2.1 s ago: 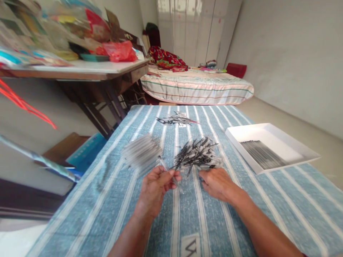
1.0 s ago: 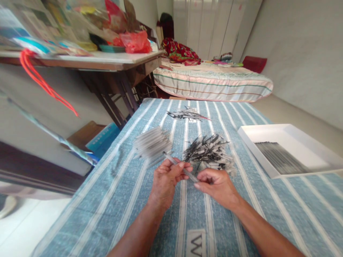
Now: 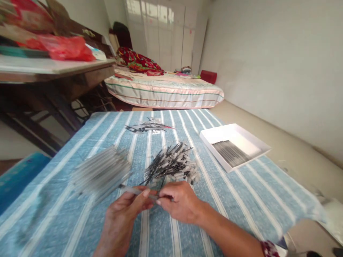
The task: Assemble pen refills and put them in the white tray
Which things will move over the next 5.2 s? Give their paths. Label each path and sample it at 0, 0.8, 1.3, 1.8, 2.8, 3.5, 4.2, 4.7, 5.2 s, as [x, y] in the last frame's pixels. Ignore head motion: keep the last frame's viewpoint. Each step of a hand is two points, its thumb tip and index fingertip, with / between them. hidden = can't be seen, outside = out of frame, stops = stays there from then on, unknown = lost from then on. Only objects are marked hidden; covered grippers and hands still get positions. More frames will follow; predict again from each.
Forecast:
translucent grey pen barrel: [141, 193] [236, 149] [238, 151] [237, 153] hidden hidden hidden hidden hidden
translucent grey pen barrel: hidden hidden hidden [116, 189] [130, 193] [142, 196] [147, 200] stops
left hand: [150, 191]/[150, 191] [143, 188]/[140, 188] [134, 188]/[130, 187] [114, 193]/[117, 188] [135, 193]/[136, 181] [148, 197]/[152, 187] [153, 201]/[158, 191] [153, 202]/[158, 191] [155, 203]/[160, 193]
right hand: [159, 201]/[162, 207] [241, 153]/[240, 155] [241, 154]/[242, 158] [241, 154]/[242, 155] [182, 172]/[181, 175] [178, 173]/[179, 175] [170, 175]/[171, 177] [172, 182]/[172, 183] [176, 178]/[175, 178]

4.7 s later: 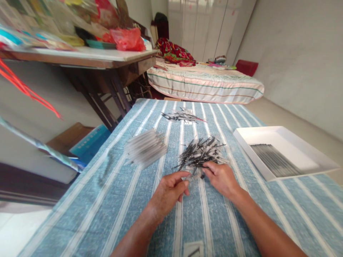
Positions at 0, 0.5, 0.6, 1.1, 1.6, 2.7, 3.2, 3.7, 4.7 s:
translucent grey pen barrel: [183, 179] [184, 180] [184, 180] [184, 180] [185, 182] [188, 178] [188, 180] [188, 180] [188, 186]
left hand: [190, 182]/[192, 174] [190, 183]/[193, 176] [190, 183]/[193, 176] [190, 183]/[192, 175] [191, 185]/[194, 178] [191, 181]/[195, 170] [193, 183]/[198, 170] [194, 183]/[198, 172] [196, 188]/[202, 189]
right hand: [204, 169]/[202, 170] [207, 167]/[205, 166] [207, 167]/[206, 169] [208, 169]/[207, 173] [201, 172]/[198, 173] [205, 177]/[205, 182] [202, 173]/[198, 172] [200, 174]/[196, 173] [200, 183]/[196, 180]

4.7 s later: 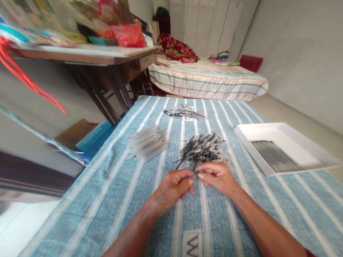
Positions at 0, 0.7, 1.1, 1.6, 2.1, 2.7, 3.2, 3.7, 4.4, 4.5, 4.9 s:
translucent grey pen barrel: [188, 178] [188, 180] [188, 180] [188, 180] [188, 180] [189, 177] [190, 177] [203, 182] [174, 165] stops
small clear pen tip: hidden hidden hidden hidden hidden hidden hidden hidden [217, 167] [214, 176] [204, 178]
left hand: [195, 180]/[201, 182] [194, 183]/[198, 187] [194, 183]/[198, 189] [195, 184]/[199, 188] [194, 184]/[197, 188] [192, 180]/[194, 179] [195, 182]/[196, 181] [201, 187]/[201, 192] [192, 174]/[188, 174] [190, 175]/[186, 172] [188, 172]/[183, 169]
right hand: [199, 176]/[195, 173] [197, 174]/[202, 183] [197, 174]/[202, 185] [197, 173]/[203, 184] [196, 173]/[203, 184] [196, 168]/[205, 179] [201, 179]/[203, 178] [218, 177]/[222, 180] [218, 179]/[218, 179] [213, 177]/[215, 178] [207, 182]/[209, 180]

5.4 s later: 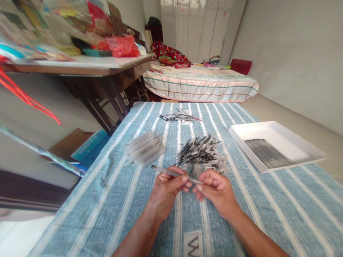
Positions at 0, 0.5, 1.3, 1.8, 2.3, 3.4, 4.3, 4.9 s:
translucent grey pen barrel: [174, 173] [178, 175] [212, 151] [273, 147] hidden hidden hidden hidden
translucent grey pen barrel: hidden hidden hidden hidden hidden [162, 157] [180, 170] [186, 175]
left hand: [188, 178]/[184, 175] [191, 177]/[186, 177] [187, 168]/[187, 171] [179, 166]/[176, 167] [160, 160]/[158, 158] [163, 163]/[164, 162] [185, 172]/[188, 164] [192, 176]/[196, 170]
right hand: [196, 185]/[200, 183] [197, 184]/[198, 184] [226, 159]/[225, 162] [280, 150]/[279, 153] [281, 154]/[280, 157] [213, 159]/[210, 161] [207, 169]/[207, 170] [202, 168]/[201, 169]

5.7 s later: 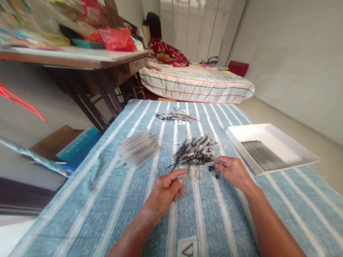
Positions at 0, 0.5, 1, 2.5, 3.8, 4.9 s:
translucent grey pen barrel: [180, 177] [182, 180] [182, 180] [180, 181] [182, 185] [180, 175]
left hand: [184, 179]/[188, 171] [187, 182]/[190, 175] [186, 182]/[190, 175] [184, 182]/[188, 176] [187, 187]/[192, 180] [183, 179]/[188, 168]
right hand: [217, 165]/[212, 166] [219, 177]/[217, 179] [215, 171]/[214, 173] [219, 165]/[216, 168] [217, 168]/[213, 169] [210, 170]/[206, 168]

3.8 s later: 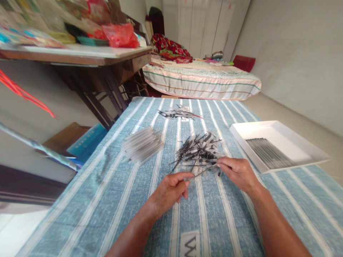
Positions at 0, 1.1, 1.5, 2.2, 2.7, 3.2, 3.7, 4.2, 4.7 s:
translucent grey pen barrel: [184, 180] [183, 171] [186, 175] [188, 177] [188, 179] [188, 182] [188, 186] [185, 194] [190, 186]
thin black pen refill: [205, 170] [203, 165] [203, 166] [198, 172] [197, 174] [197, 178] [198, 183] hidden hidden
left hand: [190, 182]/[195, 176] [186, 174]/[191, 164] [189, 177]/[195, 167] [193, 181]/[198, 173] [192, 180]/[197, 172] [195, 183]/[199, 187] [194, 185]/[196, 195] [192, 188]/[194, 199] [196, 188]/[197, 194]
right hand: [220, 164]/[216, 166] [213, 166]/[209, 164] [211, 171]/[210, 175] [201, 171]/[201, 170] [200, 173]/[199, 173] [200, 180]/[198, 179] [200, 185]/[198, 187] [200, 188]/[198, 189] [198, 183]/[200, 189]

